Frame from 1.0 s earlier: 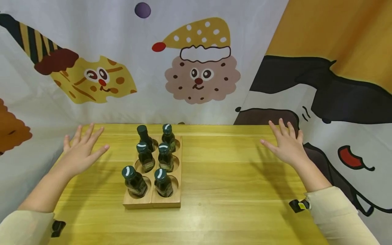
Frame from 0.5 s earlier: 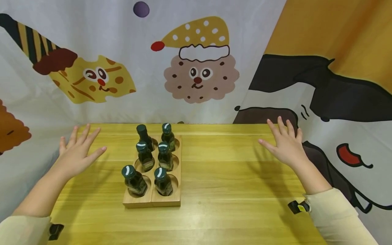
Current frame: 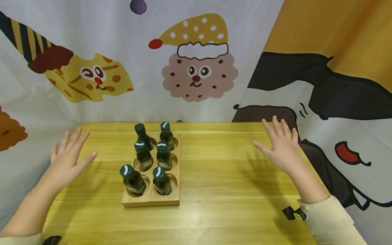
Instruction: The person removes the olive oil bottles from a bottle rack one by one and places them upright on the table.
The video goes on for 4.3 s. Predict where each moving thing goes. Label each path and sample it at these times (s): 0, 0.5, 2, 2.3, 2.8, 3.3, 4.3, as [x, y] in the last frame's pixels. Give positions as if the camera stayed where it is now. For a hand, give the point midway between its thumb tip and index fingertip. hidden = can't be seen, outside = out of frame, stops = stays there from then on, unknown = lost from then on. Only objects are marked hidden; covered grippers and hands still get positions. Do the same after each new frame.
small dark green olive oil bottle: [162, 180] [162, 180] [162, 180] [162, 180] [161, 180] [161, 180] [170, 170]
left hand: [91, 143] [96, 157] [128, 185] [134, 186] stops
right hand: [261, 131] [246, 138] [167, 172] [160, 175] [157, 174] [155, 174] [168, 159]

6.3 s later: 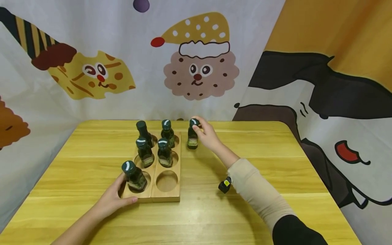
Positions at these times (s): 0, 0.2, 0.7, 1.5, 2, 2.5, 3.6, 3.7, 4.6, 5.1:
small dark green olive oil bottle: [165, 152] [165, 152] [165, 152] [165, 152] [165, 152] [165, 154] [170, 147] [172, 145] [206, 130] [212, 126]
right hand: [193, 122] [193, 123] [194, 123] [177, 134] [163, 144] [161, 145] [169, 135] [171, 133] [208, 115] [215, 111]

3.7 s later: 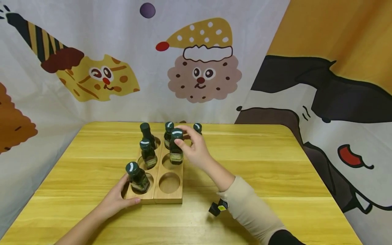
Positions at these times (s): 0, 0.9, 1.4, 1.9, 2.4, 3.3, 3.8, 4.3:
small dark green olive oil bottle: [176, 146] [210, 131] [215, 127] [216, 132] [214, 136] stops
right hand: [174, 135] [211, 117] [218, 113] [218, 119] [217, 125] [219, 123] [200, 119] [171, 124]

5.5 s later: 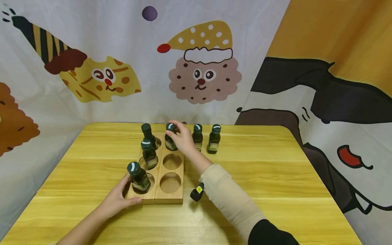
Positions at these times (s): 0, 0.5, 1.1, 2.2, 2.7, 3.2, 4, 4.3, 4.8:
small dark green olive oil bottle: [171, 137] [172, 135] [176, 132] [220, 138] [240, 134] [239, 133] [232, 139] stops
right hand: [167, 126] [168, 124] [174, 120] [225, 123] [246, 120] [244, 120] [235, 128] stops

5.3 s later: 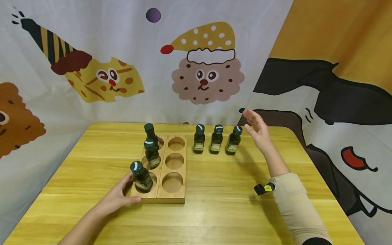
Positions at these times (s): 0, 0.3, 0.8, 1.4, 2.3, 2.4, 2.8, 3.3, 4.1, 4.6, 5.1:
small dark green olive oil bottle: [153, 154] [153, 154] [153, 154] [153, 154] [152, 154] [152, 154] [152, 154] [154, 147] [178, 140] [196, 140] [199, 146]
right hand: [247, 118] [241, 116] [207, 127] [161, 139] [148, 144] [147, 144] [148, 143] [150, 134] [176, 127] [196, 127] [200, 134]

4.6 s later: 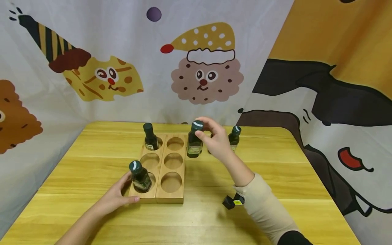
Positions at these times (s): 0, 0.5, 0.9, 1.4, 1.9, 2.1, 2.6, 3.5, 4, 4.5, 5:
small dark green olive oil bottle: [195, 140] [199, 146] [199, 148] [199, 151] stops
right hand: [196, 127] [200, 134] [200, 137] [200, 140] [200, 141] [199, 141] [200, 137] [151, 159] [134, 168] stops

